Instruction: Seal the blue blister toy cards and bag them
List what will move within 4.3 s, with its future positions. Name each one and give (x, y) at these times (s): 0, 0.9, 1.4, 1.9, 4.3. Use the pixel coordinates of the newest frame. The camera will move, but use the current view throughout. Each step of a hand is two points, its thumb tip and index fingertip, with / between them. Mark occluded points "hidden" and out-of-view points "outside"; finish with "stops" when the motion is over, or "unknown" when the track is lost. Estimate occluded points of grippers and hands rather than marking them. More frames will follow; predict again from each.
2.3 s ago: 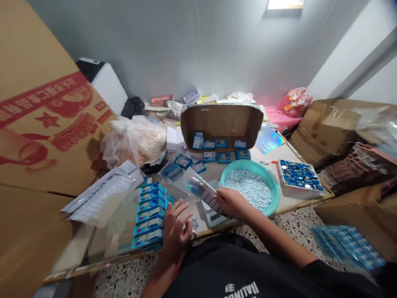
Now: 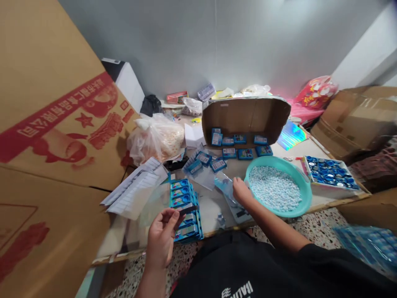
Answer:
holographic sticker sheet: (228, 191) (216, 191) (216, 191) (216, 191) (231, 198)
holographic sticker strip: (185, 211) (174, 203) (184, 197) (183, 196) hidden
left hand: (178, 213)/(173, 212) (170, 201)/(174, 194) (184, 199)/(185, 198) (179, 197)/(181, 199) unknown
right hand: (235, 186)/(229, 182) (178, 204)/(175, 207) (185, 190)/(192, 186) (187, 192)/(192, 192) (232, 195)/(229, 189)

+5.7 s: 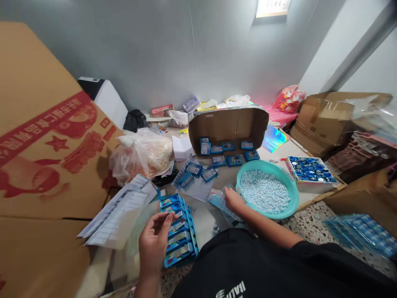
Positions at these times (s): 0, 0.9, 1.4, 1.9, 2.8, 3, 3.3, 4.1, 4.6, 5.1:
holographic sticker sheet: (221, 204) (202, 202) (202, 202) (202, 202) (202, 202) (202, 202) (205, 205) (193, 213) (200, 218) (194, 232)
holographic sticker strip: (171, 216) (177, 207) (168, 203) (172, 203) (174, 207) (177, 208) (174, 208) hidden hidden hidden
left hand: (171, 214)/(169, 214) (177, 214)/(177, 209) (162, 204)/(161, 204) (169, 204)/(174, 205) (172, 206)/(163, 198) (170, 205)/(164, 200) (151, 219)/(154, 216) (194, 209)/(193, 200) (189, 212)/(196, 203) (189, 221)/(192, 222)
right hand: (225, 196)/(220, 190) (177, 203)/(178, 200) (181, 193)/(187, 195) (173, 198)/(178, 200) (177, 201)/(182, 204) (181, 203)/(184, 207) (210, 210)/(207, 199) (204, 218)/(200, 204) (203, 210)/(207, 211) (202, 214)/(199, 218)

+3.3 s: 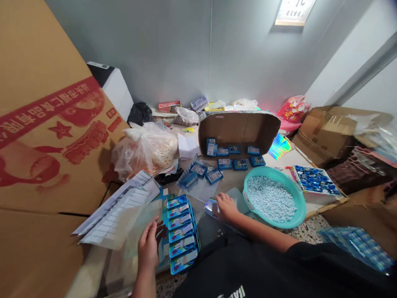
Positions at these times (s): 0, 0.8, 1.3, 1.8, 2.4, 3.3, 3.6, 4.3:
holographic sticker sheet: (217, 210) (228, 223) (241, 231) (226, 246) (221, 253) (220, 209) (225, 209) (234, 210)
holographic sticker strip: hidden hidden hidden hidden hidden (191, 247) (179, 240) (189, 221)
left hand: (157, 220)/(158, 217) (209, 214)/(207, 205) (207, 217)/(214, 209) (207, 227)/(208, 228) (195, 240)/(199, 229) (198, 248)/(196, 246) (184, 245)/(174, 234) (194, 228)/(176, 203)
right hand: (215, 214)/(212, 202) (216, 224)/(212, 209) (217, 216)/(221, 217) (217, 220)/(214, 224) (207, 224)/(201, 229) (222, 196)/(222, 195) unknown

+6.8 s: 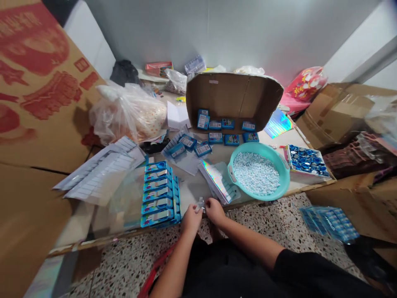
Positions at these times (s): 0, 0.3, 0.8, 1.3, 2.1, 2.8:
right hand: (206, 205)/(204, 205) (203, 209)/(203, 207) (202, 209)/(200, 199) (203, 208)/(199, 211) (203, 203)/(203, 205) (210, 205)/(208, 204)

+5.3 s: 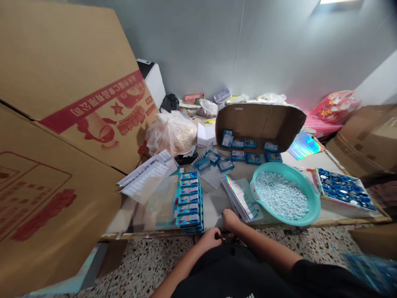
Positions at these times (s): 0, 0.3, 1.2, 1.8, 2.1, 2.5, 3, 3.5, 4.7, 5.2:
clear plastic bags: (157, 206) (157, 206) (157, 206) (157, 206) (157, 206) (157, 206) (157, 206) (157, 206) (157, 206) (154, 196)
small sticker backing scraps: hidden (219, 230) (219, 237) (222, 222) (223, 225) (223, 223) (229, 225) (225, 222) hidden hidden
left hand: (223, 237)/(220, 237) (222, 230)/(219, 231) (221, 234)/(219, 236) (222, 218)/(223, 222) (223, 225)/(221, 224) (224, 222)/(222, 220) (228, 225)/(229, 224) (226, 219)/(224, 220) (180, 194)/(184, 196) (170, 198)/(173, 199)

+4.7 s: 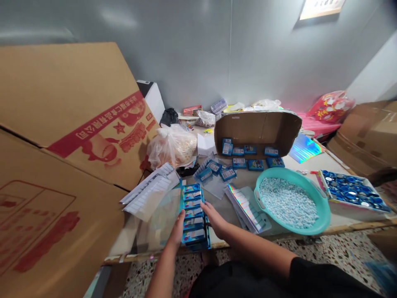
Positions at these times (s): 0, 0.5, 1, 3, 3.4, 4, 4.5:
clear plastic bags: (159, 222) (156, 212) (157, 217) (158, 225) stops
left hand: (183, 208)/(187, 210) (174, 214)/(177, 214) (160, 228)/(162, 225) (133, 241)/(125, 239) (135, 240)/(124, 239) (137, 235)/(123, 239) (137, 238)/(120, 239)

